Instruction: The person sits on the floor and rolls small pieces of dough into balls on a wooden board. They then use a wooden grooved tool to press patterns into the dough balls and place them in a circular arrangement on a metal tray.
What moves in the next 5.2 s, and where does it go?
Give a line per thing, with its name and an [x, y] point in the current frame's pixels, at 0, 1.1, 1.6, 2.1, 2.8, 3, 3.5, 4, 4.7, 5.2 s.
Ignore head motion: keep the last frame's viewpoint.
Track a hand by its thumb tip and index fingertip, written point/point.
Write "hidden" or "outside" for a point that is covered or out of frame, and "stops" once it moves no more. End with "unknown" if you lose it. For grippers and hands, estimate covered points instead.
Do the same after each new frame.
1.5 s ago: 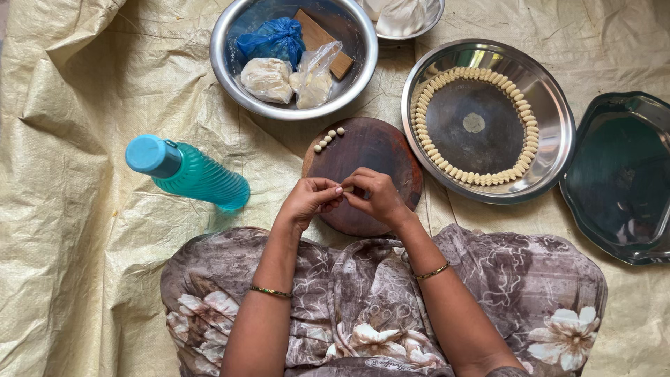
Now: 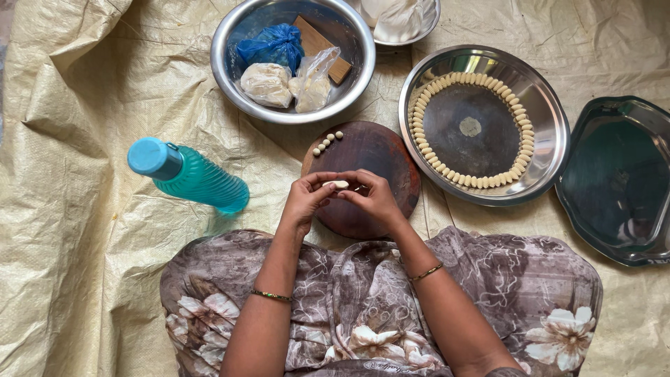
left hand: [335, 185]/[336, 177] [339, 189]/[338, 191] [330, 179]/[328, 174] [332, 176]/[334, 180] [345, 189]/[352, 184] [341, 186]/[342, 183] [341, 185]/[339, 182] stops
right hand: [342, 194]/[339, 177] [344, 194]/[343, 188] [378, 173]/[379, 167] [362, 173]/[359, 168] [349, 186]/[355, 178] [355, 177]/[356, 174] [352, 179]/[351, 178] [352, 177]/[351, 176] [352, 178]/[351, 177] [341, 190]/[340, 175]

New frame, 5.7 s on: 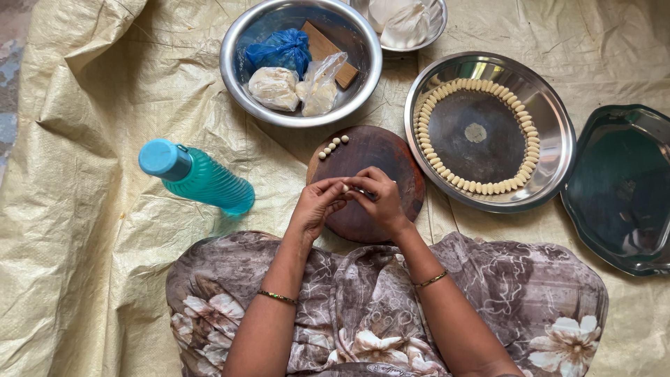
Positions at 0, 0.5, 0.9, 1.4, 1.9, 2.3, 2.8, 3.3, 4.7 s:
small dough ball: [344, 188] [343, 192] [343, 194] [329, 182] [310, 178] [320, 175] [330, 186] [333, 182] [331, 189]
small dough ball: [357, 192] [357, 192] [357, 192] [357, 192] [357, 192] [357, 192] [358, 192] [374, 199] [379, 171]
left hand: [342, 185]/[347, 182] [342, 192]/[343, 188] [342, 193]/[341, 193] [333, 183]/[328, 180] [305, 167]/[312, 183] [315, 167]/[327, 180] [333, 189]/[330, 181] [333, 183]/[326, 175] [341, 176]/[357, 190]
right hand: [348, 191]/[346, 179] [345, 192]/[345, 186] [348, 195]/[349, 193] [375, 197]/[376, 191] [379, 199]/[371, 197] [375, 185]/[374, 183] [360, 201]/[358, 192] [373, 204]/[377, 192] [384, 160]/[378, 183]

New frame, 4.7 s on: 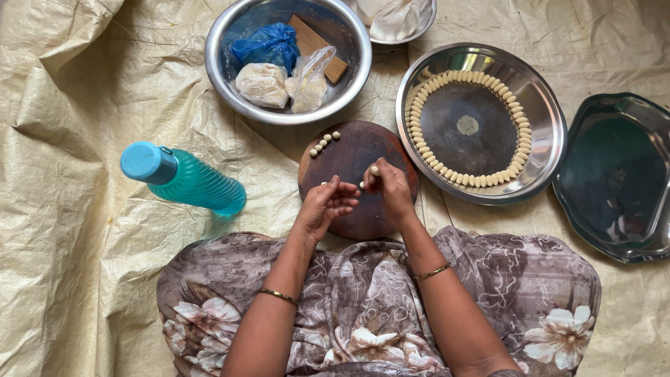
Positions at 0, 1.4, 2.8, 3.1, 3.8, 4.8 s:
small dough ball: [374, 170] hidden [356, 206] hidden hidden [308, 158]
left hand: [336, 175]/[352, 188] [288, 173]/[329, 148] [330, 178]/[365, 190] [346, 190]/[352, 196] [319, 171]/[315, 173] [313, 168]/[300, 146]
right hand: [379, 158]/[373, 181] [300, 252]/[289, 204] [360, 175]/[367, 149] [369, 176]/[365, 170] [349, 190]/[348, 181] [411, 147]/[410, 141]

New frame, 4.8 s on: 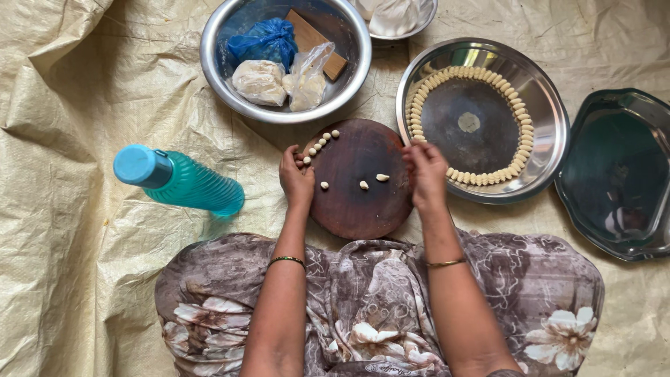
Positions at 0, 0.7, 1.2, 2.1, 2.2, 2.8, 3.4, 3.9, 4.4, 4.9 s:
small dough piece: [382, 177] [383, 177] [384, 178] [318, 205] [317, 206] hidden hidden hidden hidden [337, 180]
left hand: [311, 168]/[298, 146] [310, 166]/[298, 148] [308, 161]/[294, 147] [310, 177]/[324, 164] [307, 175]/[323, 163] [319, 175]/[362, 170] [313, 172]/[356, 155] [303, 171]/[349, 155] [295, 172]/[336, 157] [337, 177]/[343, 171]
right hand: [411, 146]/[410, 141] [369, 171]/[366, 166] [393, 178]/[385, 169] [334, 193]/[329, 187] [340, 180]/[335, 176] [329, 185]/[319, 155] [330, 199]/[327, 157] [329, 199]/[326, 160] [326, 198]/[331, 158] [371, 159]/[382, 141]

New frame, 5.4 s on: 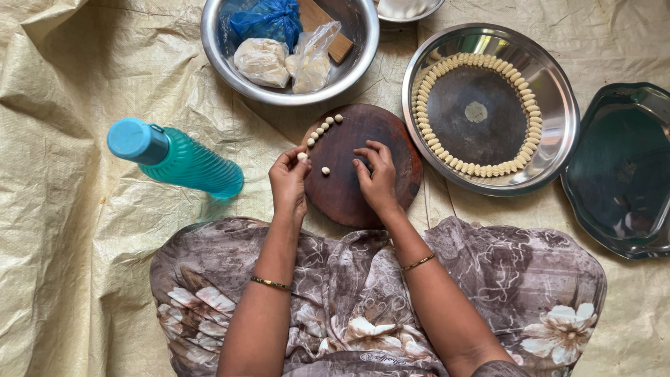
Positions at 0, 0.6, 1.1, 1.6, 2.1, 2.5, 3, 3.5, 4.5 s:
small dough ball: [326, 170] [326, 170] [326, 170] [326, 170] hidden hidden hidden [358, 157] hidden
small dough piece: [303, 156] [302, 158] [302, 159] [315, 160] [331, 165] [299, 157] [308, 157] stops
left hand: [306, 155]/[305, 147] [301, 151]/[312, 160] [309, 155]/[304, 161] [314, 160]/[321, 154] [334, 167]/[333, 157] [303, 157]/[303, 154] [315, 156]/[308, 153] [313, 155]/[298, 137] [358, 174]/[362, 170]
right hand: [355, 160]/[355, 152] [369, 157]/[369, 149] [351, 169]/[349, 161] [349, 168]/[347, 160] [341, 171]/[339, 157] [337, 181]/[320, 171] [349, 163]/[351, 154] [358, 159]/[359, 147] [378, 154]/[381, 149]

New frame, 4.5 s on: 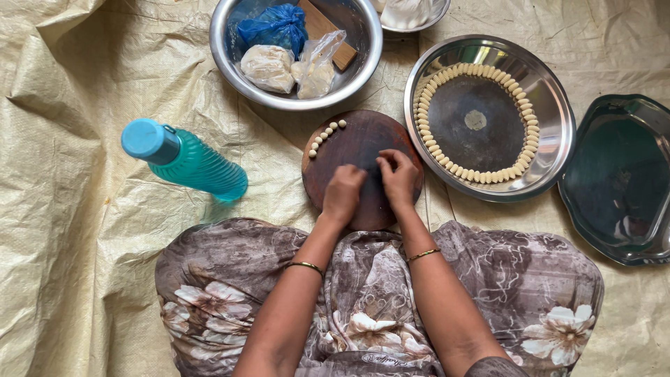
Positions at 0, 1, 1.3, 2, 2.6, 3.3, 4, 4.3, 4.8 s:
small dough ball: hidden [320, 173] [326, 174] [328, 177] [331, 177] [334, 177] [324, 176] [328, 192] hidden
left hand: [359, 177]/[362, 173] [317, 166]/[326, 182] [330, 172]/[333, 169] [327, 166]/[339, 173] [327, 168]/[330, 163] [328, 168]/[328, 166] [305, 162]/[328, 160] [316, 162]/[343, 149] [302, 169]/[350, 156]
right hand: [379, 158]/[382, 153] [359, 169]/[367, 170] [358, 169]/[356, 161] [351, 166]/[352, 162] [341, 167]/[341, 166] [334, 180]/[337, 170] [330, 178]/[323, 167] [336, 171]/[346, 133] [324, 199]/[321, 156]

